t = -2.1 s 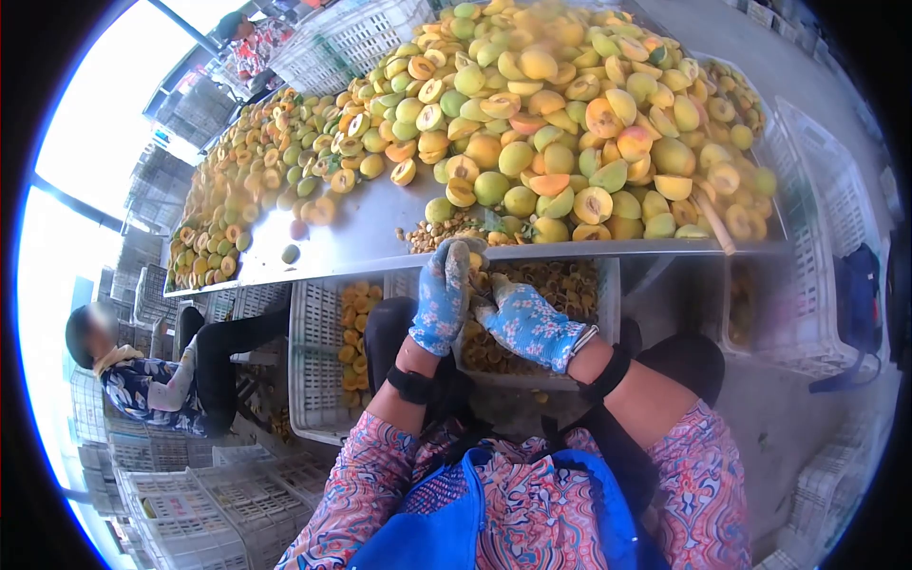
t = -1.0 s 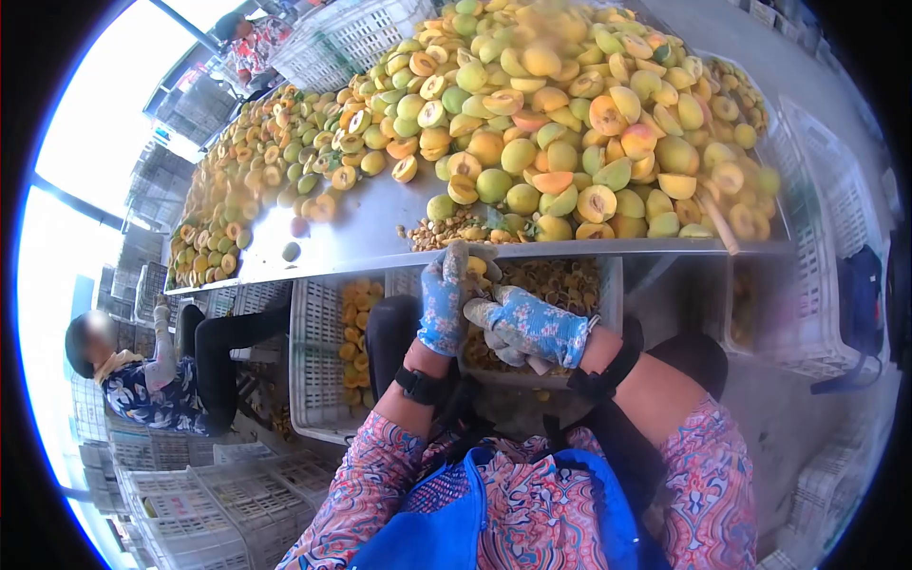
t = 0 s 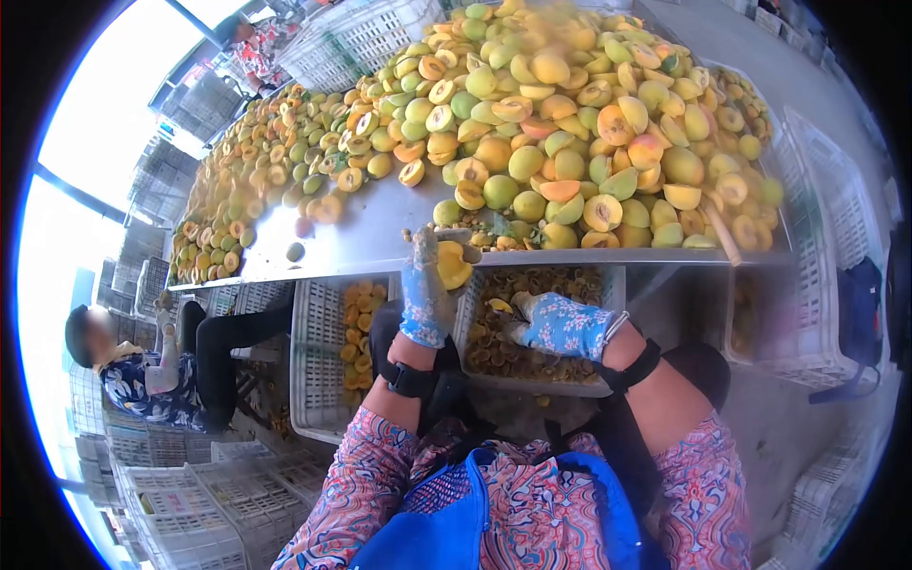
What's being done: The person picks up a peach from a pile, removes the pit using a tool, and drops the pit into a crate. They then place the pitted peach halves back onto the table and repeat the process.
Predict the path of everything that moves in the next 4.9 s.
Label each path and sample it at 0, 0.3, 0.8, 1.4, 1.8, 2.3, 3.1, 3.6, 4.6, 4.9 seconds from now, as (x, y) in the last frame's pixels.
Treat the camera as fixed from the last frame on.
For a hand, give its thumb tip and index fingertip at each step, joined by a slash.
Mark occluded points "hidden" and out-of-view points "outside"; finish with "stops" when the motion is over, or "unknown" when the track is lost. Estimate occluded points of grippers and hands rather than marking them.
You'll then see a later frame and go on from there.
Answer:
metal loop pitting tool: (504, 309) (520, 325) (526, 282) (480, 244) (478, 268) (477, 274) (495, 268) (495, 273) (494, 277) (508, 296)
yellow-green peach half: (447, 214) (447, 214) (447, 199) (449, 240) (466, 239) (463, 243) (483, 244) (460, 265) (473, 275) (453, 283)
peach pit with yellow flesh: (499, 305) (515, 323) (520, 274) hidden hidden hidden hidden hidden hidden hidden
left hand: (417, 230)/(455, 237) (342, 263)/(333, 252) (461, 209)/(448, 200) (431, 221)/(467, 219) (447, 225)/(480, 227) (446, 232)/(472, 227) (445, 221)/(492, 228) (477, 284)/(470, 246) (470, 289)/(472, 256) (442, 296)/(444, 269)
right hand: (510, 332)/(517, 315) (522, 342)/(532, 324) (534, 317)/(545, 302) (474, 272)/(489, 256) (476, 288)/(494, 258) (462, 287)/(466, 293) (484, 294)/(499, 314) (502, 300)/(504, 276) (507, 302)/(510, 272) (524, 311)/(532, 296)

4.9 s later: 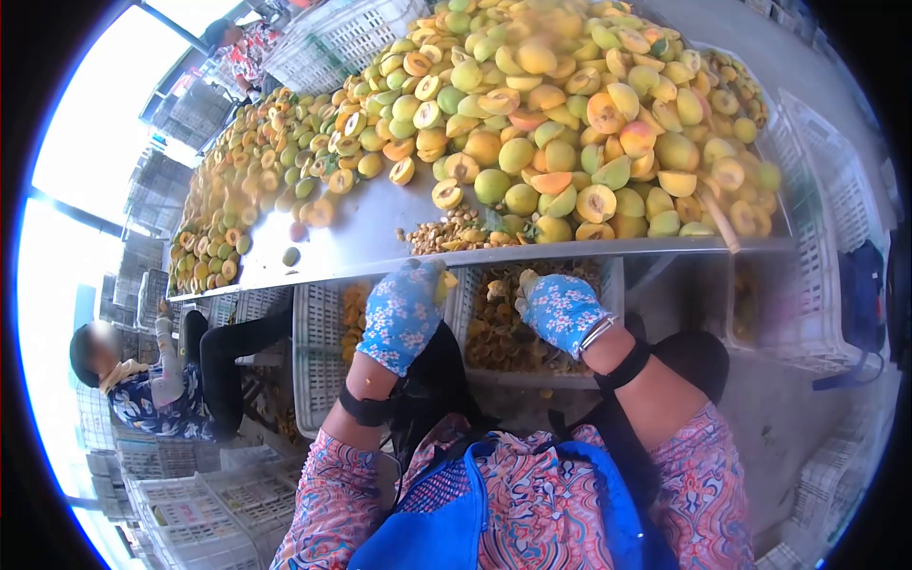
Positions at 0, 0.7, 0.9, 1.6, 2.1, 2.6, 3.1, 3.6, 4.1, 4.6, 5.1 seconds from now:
metal loop pitting tool: (503, 292) (509, 262) (506, 234) (499, 221) (495, 223) (484, 230) (476, 259) (474, 259) (473, 268) (467, 271) (457, 265)
yellow peach half: (447, 194) (452, 185) (457, 194) (470, 236) (465, 237) (448, 231) (456, 229) (456, 235) stops
left hand: (436, 296)/(436, 269) (458, 202)/(443, 182) (465, 213)/(459, 192) (473, 233)/(480, 222) (470, 234)/(476, 222) (429, 212)/(463, 207) (440, 215)/(465, 207) (439, 213)/(473, 213) (440, 219)/(470, 225) (439, 221)/(468, 225) (427, 213)/(471, 222)
right hand: (519, 307)/(528, 291) (503, 279)/(514, 262) (502, 255)/(513, 244) (481, 246)/(489, 246) (476, 250)/(488, 248) (469, 260)/(484, 257) (467, 276)/(481, 265) (468, 280)/(483, 273) (461, 288)/(470, 294) (457, 287)/(464, 296) (457, 293)/(466, 308)

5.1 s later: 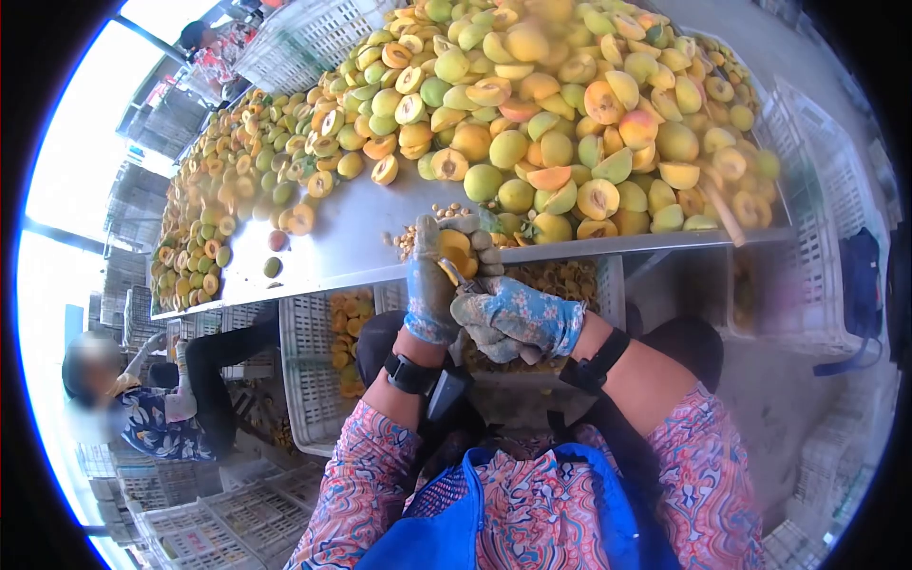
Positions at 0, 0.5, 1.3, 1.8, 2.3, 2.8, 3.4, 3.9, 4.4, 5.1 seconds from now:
metal loop pitting tool: (456, 276) (516, 308) (463, 229) (462, 253) (467, 260) (509, 318) (501, 289) (461, 245) (468, 257) (485, 279)
yellow peach half with brown pit: (449, 165) (449, 165) (455, 216) (458, 228) (462, 238) (361, 299) hidden hidden hidden hidden
yellow-orange peach half: (385, 170) (385, 170) (385, 170) (385, 170) (385, 170) (385, 170) (387, 171) (406, 208) (465, 237) (474, 248)
peach pit with yellow flesh: hidden hidden hidden hidden hidden hidden hidden hidden (465, 244) (476, 267)
left hand: (419, 218)/(468, 226) (344, 266)/(326, 248) (459, 202)/(463, 194) (437, 205)/(457, 199) (436, 225)/(463, 210) (355, 273)/(373, 264) (386, 172)/(382, 145) (410, 200)/(419, 189) (443, 214)/(467, 202) (446, 244)/(469, 216)
right hand: (458, 307)/(469, 323) (519, 332)/(525, 305) (466, 256)/(482, 243) (454, 272)/(464, 264) (472, 269)/(478, 309) (517, 340)/(521, 317) (500, 310)/(508, 285) (455, 275)/(469, 259) (459, 283)/(473, 267) (476, 295)/(483, 324)

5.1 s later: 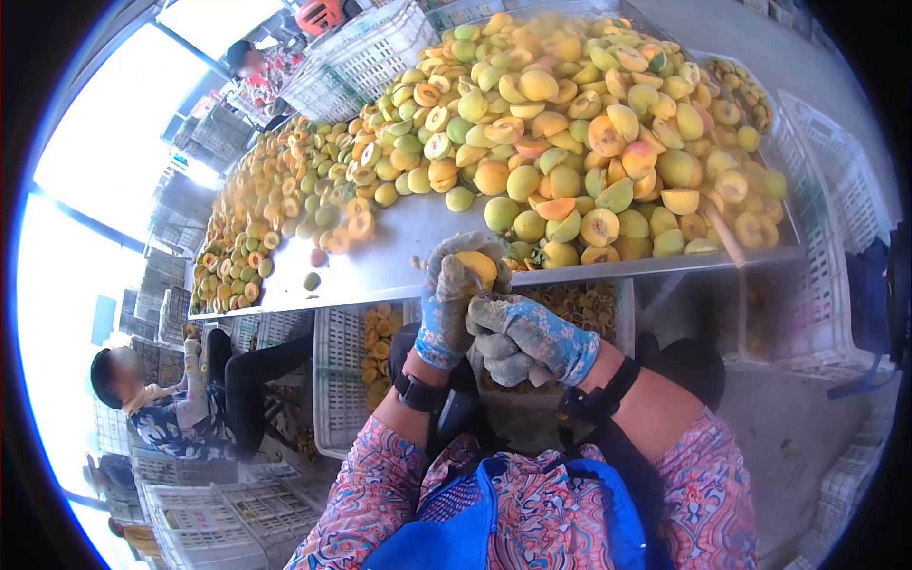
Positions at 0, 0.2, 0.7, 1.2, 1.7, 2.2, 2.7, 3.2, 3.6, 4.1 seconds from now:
metal loop pitting tool: (480, 292) (481, 295) (502, 311) (532, 334) (511, 316) (486, 248) (475, 294) (475, 300) stops
yellow-orange peach half: (476, 268) (480, 271) (454, 279) hidden hidden hidden hidden hidden hidden hidden
orange peach half: (361, 225) (361, 225) (361, 225) (361, 225) (393, 224) (449, 268) (454, 276) (456, 275) (473, 275) (479, 277)
peach pit with yellow flesh: (473, 282) (475, 288) (493, 304) hidden hidden hidden hidden hidden hidden hidden
left hand: (448, 262)/(473, 241) (444, 266)/(481, 245) (468, 278)/(472, 261) (340, 253)/(337, 242) (400, 241)/(402, 215) (445, 283)/(451, 235) (445, 262)/(463, 247) (450, 266)/(454, 245) (456, 258)/(474, 248) (445, 264)/(484, 247)
right hand: (473, 305)/(477, 330) (483, 308)/(495, 332) (516, 322)/(514, 346) (534, 348)/(548, 332) (501, 333)/(516, 315) (464, 278)/(474, 272) (479, 315)/(492, 283) (467, 319)/(471, 318) (466, 323)/(474, 324) (479, 324)/(494, 329)

